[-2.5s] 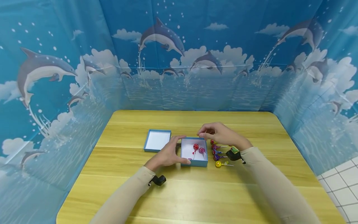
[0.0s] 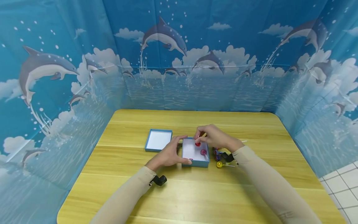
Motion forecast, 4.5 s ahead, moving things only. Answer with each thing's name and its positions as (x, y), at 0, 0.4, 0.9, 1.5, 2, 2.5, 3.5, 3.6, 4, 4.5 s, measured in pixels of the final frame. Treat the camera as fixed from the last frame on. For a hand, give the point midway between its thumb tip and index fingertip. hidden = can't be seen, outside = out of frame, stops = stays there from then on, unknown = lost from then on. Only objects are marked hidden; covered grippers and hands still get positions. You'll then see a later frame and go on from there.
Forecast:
red lollipop: (198, 144) (201, 142) (214, 140) (231, 149) (237, 156) stops
right hand: (202, 140) (209, 139) (226, 138) (242, 148) (248, 155) (248, 156) (244, 151) (240, 150) (221, 148) (202, 156)

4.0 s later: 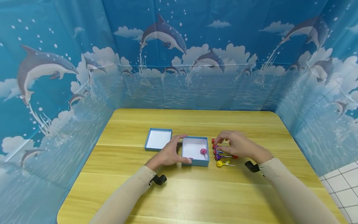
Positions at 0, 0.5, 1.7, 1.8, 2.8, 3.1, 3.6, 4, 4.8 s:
pink lollipop: (191, 158) (191, 158) (188, 156) (188, 156) (196, 148) (205, 148) (224, 151) (238, 158) (239, 162)
right hand: (222, 147) (202, 155) (194, 156) (194, 156) (201, 149) (211, 148) (231, 152) (244, 159) (246, 162)

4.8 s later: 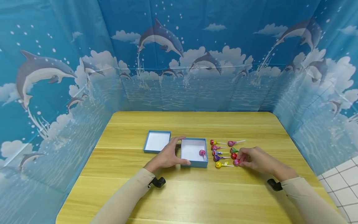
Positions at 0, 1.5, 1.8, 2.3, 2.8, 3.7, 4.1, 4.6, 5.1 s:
pink lollipop: (202, 153) (202, 153) (202, 153) (202, 153) (200, 153) (195, 155) (198, 152) (206, 151) (218, 150)
right hand: (244, 162) (229, 155) (215, 156) (210, 164) (208, 164) (204, 156) (207, 150) (217, 147) (230, 149)

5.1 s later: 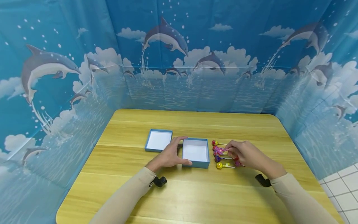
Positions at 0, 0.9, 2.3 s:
pink lollipop: (220, 151) (242, 169) (240, 170)
right hand: (233, 151) (253, 168) (254, 170)

